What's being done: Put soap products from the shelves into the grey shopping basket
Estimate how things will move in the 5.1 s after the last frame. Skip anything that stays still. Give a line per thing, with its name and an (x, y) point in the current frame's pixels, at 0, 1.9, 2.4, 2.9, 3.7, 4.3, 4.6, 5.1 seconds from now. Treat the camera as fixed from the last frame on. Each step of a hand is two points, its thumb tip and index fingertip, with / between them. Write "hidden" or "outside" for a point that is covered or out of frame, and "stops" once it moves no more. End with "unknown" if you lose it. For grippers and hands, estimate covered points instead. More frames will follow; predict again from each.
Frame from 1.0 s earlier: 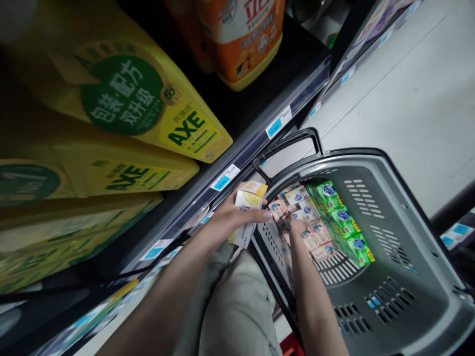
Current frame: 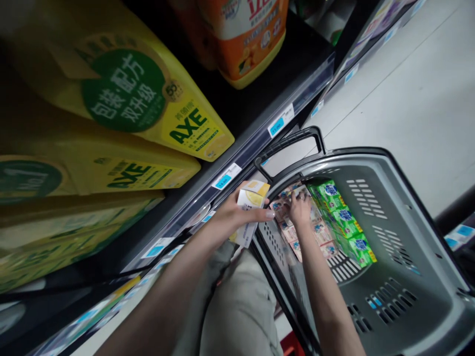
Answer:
white and yellow soap box: (250, 210) (249, 209) (249, 209) (248, 209) (248, 209) (278, 231) (311, 241) (285, 210)
white and yellow soap box: (295, 213) (295, 216) (296, 214) (296, 212) (299, 216) (304, 224) hidden hidden
left hand: (277, 214)/(263, 192) (277, 212)/(264, 193) (276, 211)/(264, 185) (275, 213)/(263, 193) (276, 210)/(264, 191) (297, 220)/(280, 204) (272, 197)/(264, 187) (273, 200)/(267, 191)
right hand: (289, 204)/(295, 194) (312, 216)/(311, 220) unknown

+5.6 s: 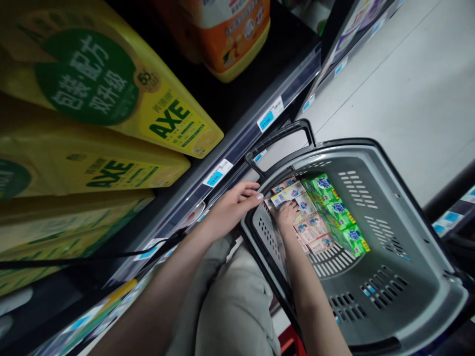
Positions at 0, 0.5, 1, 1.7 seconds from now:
right hand: (275, 207)/(289, 203) (292, 209)/(304, 209) unknown

